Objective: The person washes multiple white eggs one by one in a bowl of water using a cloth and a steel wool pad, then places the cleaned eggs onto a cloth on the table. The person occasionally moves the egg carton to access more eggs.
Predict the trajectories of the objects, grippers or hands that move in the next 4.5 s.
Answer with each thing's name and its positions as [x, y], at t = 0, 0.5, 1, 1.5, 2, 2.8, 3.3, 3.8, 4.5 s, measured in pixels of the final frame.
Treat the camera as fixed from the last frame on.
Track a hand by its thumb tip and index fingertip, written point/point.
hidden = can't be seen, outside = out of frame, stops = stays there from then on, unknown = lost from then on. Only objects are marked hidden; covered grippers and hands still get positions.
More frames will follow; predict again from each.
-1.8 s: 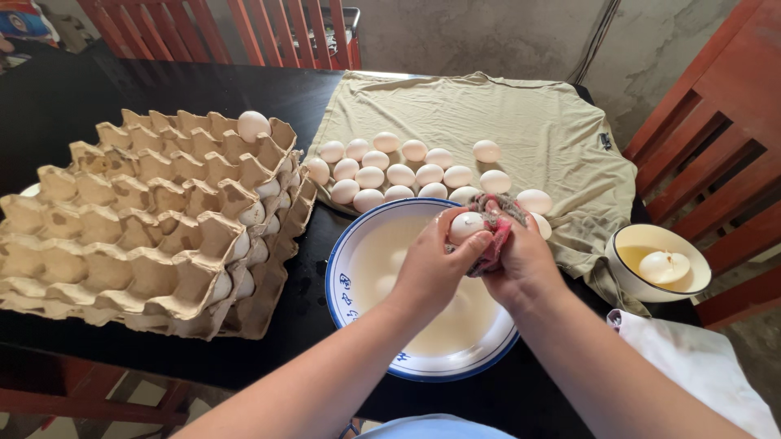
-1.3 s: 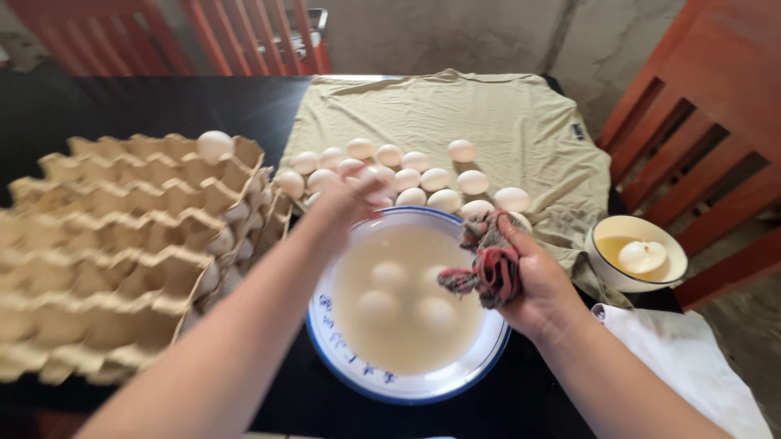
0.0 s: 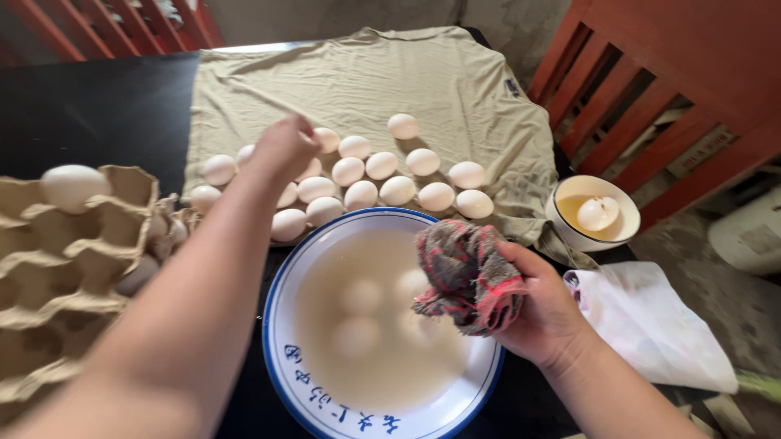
gray and red washcloth: [469, 276] [482, 284] [417, 306] [392, 271] [385, 274] [395, 255] [418, 243] [471, 219] [429, 251]
white egg: [361, 296] [363, 303] [397, 291] hidden hidden hidden [387, 245] [372, 253] [376, 262]
left hand: [319, 143]/[313, 134] [369, 334]/[383, 289] [371, 238]/[402, 252] [376, 235]/[406, 258] [363, 213]/[395, 225] [379, 215]/[410, 241] [369, 207]/[414, 228] [358, 212]/[393, 231] [359, 209]/[383, 229]
right hand: [498, 241]/[452, 243] [505, 247]/[469, 249] [415, 263]/[408, 242] [391, 238]/[380, 235] [384, 232]/[389, 211] [406, 234]/[398, 203] [425, 218]/[416, 205] [495, 143]/[447, 169] [431, 194]/[402, 207]

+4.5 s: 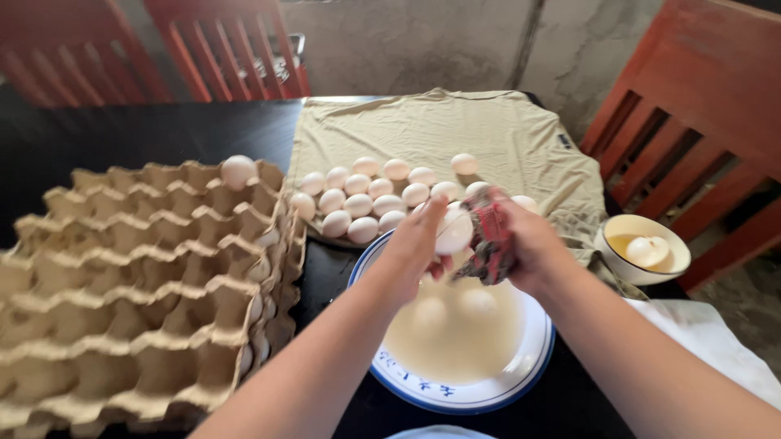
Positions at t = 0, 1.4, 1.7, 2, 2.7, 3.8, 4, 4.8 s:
gray and red washcloth: [488, 238] [505, 238] [524, 252] [600, 255] [661, 276] [529, 237] [500, 247] [445, 236]
white egg: [451, 230] [481, 217] [498, 204] [489, 183] [474, 162] [476, 185] stops
white egg: [468, 272] [468, 272] [468, 272] [468, 272] [468, 272] [430, 274] [436, 276] [433, 243]
left hand: [438, 199]/[453, 219] [494, 240]/[489, 194] [521, 221]/[492, 189] [502, 195]/[481, 172] [481, 175]/[469, 149] [435, 311]/[440, 277] [445, 289]/[432, 269] [427, 215]/[449, 237]
right hand: [494, 193]/[469, 203] [521, 199]/[500, 200] [525, 200]/[491, 217] [617, 216]/[590, 223] [682, 245]/[645, 246] [540, 210]/[512, 211] [509, 214]/[480, 219] [465, 196]/[468, 193]

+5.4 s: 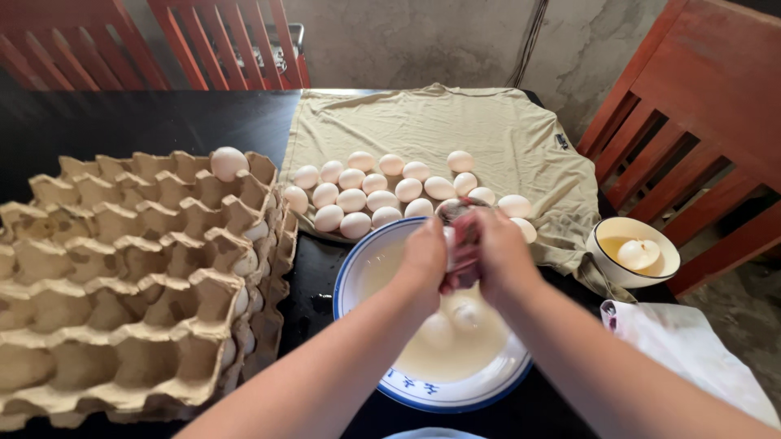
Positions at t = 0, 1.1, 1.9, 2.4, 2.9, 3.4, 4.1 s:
gray and red washcloth: [461, 241] [539, 221] [532, 252] [493, 292] [493, 264] [452, 270] [465, 239]
white egg: [447, 248] hidden [437, 271] [442, 239] [442, 211] [237, 137] [236, 141]
left hand: [433, 222]/[450, 244] [424, 266]/[427, 266] [438, 238]/[456, 257] [455, 234]/[448, 212] [465, 230]/[449, 210] [254, 160]/[236, 126] [238, 167]/[237, 129]
right hand: [466, 220]/[456, 227] [576, 189]/[552, 184] [562, 220]/[546, 212] [476, 259]/[463, 242] [485, 230]/[475, 220] [443, 236]/[435, 236] [471, 196]/[451, 203]

